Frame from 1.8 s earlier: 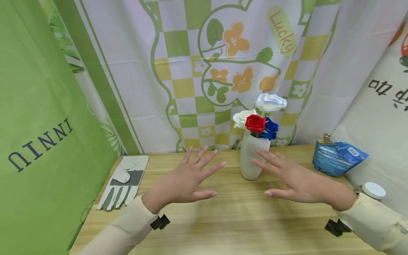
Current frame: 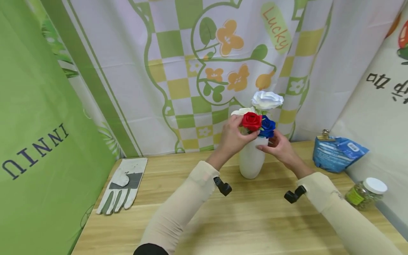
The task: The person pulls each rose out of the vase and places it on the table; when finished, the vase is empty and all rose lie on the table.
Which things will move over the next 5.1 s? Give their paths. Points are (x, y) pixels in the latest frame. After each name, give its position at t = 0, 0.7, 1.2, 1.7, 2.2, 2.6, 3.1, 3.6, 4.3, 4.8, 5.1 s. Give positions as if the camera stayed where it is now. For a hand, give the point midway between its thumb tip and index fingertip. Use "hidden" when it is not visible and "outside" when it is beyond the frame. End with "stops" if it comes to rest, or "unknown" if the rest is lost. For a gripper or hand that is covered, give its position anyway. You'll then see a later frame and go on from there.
red rose: (252, 122) (248, 114) (252, 110) (250, 102) (254, 100) (251, 94) (235, 64) (216, 30) (198, 51) (186, 96) (179, 115)
left hand: (257, 127) (255, 118) (256, 115) (258, 116) (260, 113) (258, 109) (247, 83) (232, 54) (210, 71) (194, 109) (186, 127)

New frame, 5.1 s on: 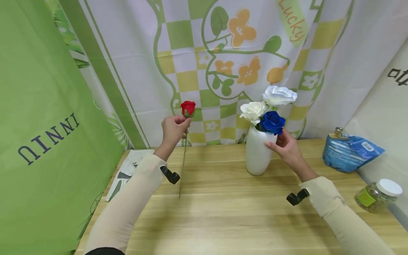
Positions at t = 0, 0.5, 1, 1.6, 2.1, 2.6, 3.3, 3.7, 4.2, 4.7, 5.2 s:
red rose: (187, 108) (175, 132) (169, 145) (168, 152) (167, 154) (171, 156) stops
left hand: (194, 121) (181, 144) (174, 156) (170, 163) (170, 166) (171, 168) (170, 164) (185, 145) (227, 131) (251, 123) (257, 121)

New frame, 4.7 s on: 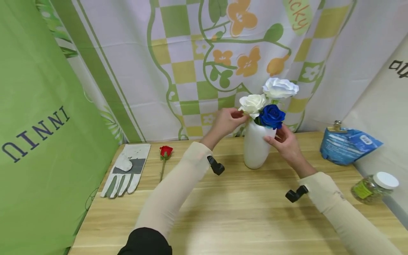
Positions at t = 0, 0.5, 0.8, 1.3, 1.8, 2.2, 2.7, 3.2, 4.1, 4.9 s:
cream white rose: (252, 105) (254, 104) (255, 101) (256, 96) (257, 95) (258, 93) (259, 90) (262, 82) (263, 72) (262, 58)
left hand: (250, 117) (256, 115) (257, 113) (259, 107) (259, 106) (260, 103) (260, 100) (261, 95) (261, 85) (260, 73)

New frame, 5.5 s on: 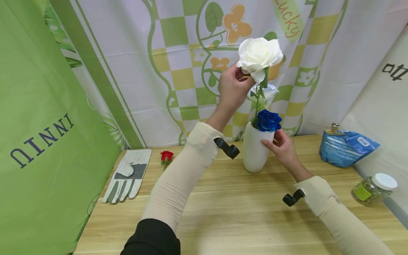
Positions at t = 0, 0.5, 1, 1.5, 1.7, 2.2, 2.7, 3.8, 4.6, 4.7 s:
cream white rose: (259, 56) (267, 46) (269, 34) (273, 22) (270, 22) (246, 45) (216, 75) (185, 130) (180, 147) (181, 148)
left hand: (258, 72) (264, 64) (266, 54) (269, 46) (266, 47) (246, 62) (218, 87) (188, 138) (183, 156) (183, 157)

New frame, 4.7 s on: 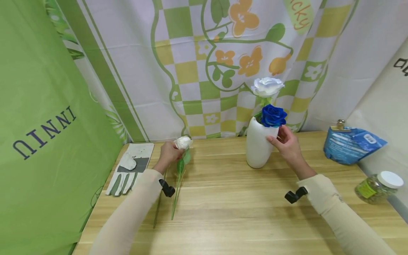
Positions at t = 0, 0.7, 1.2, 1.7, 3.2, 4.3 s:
left hand: (186, 152) (187, 156) (186, 157) (185, 159) (239, 109) (270, 101)

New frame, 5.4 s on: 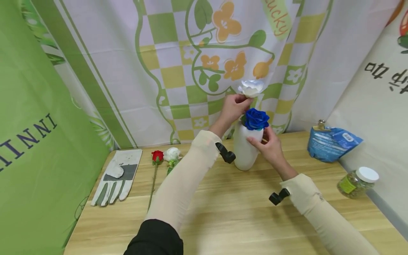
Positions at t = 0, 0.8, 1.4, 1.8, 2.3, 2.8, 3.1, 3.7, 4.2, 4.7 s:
pale blue-white rose: (251, 88) (243, 75) (240, 62) (236, 55) (227, 31) (212, 22) (203, 20) (178, 14) (183, 48) (179, 76)
left hand: (254, 100) (249, 89) (245, 78) (242, 71) (236, 51) (224, 41) (217, 40) (194, 30) (191, 64) (185, 90)

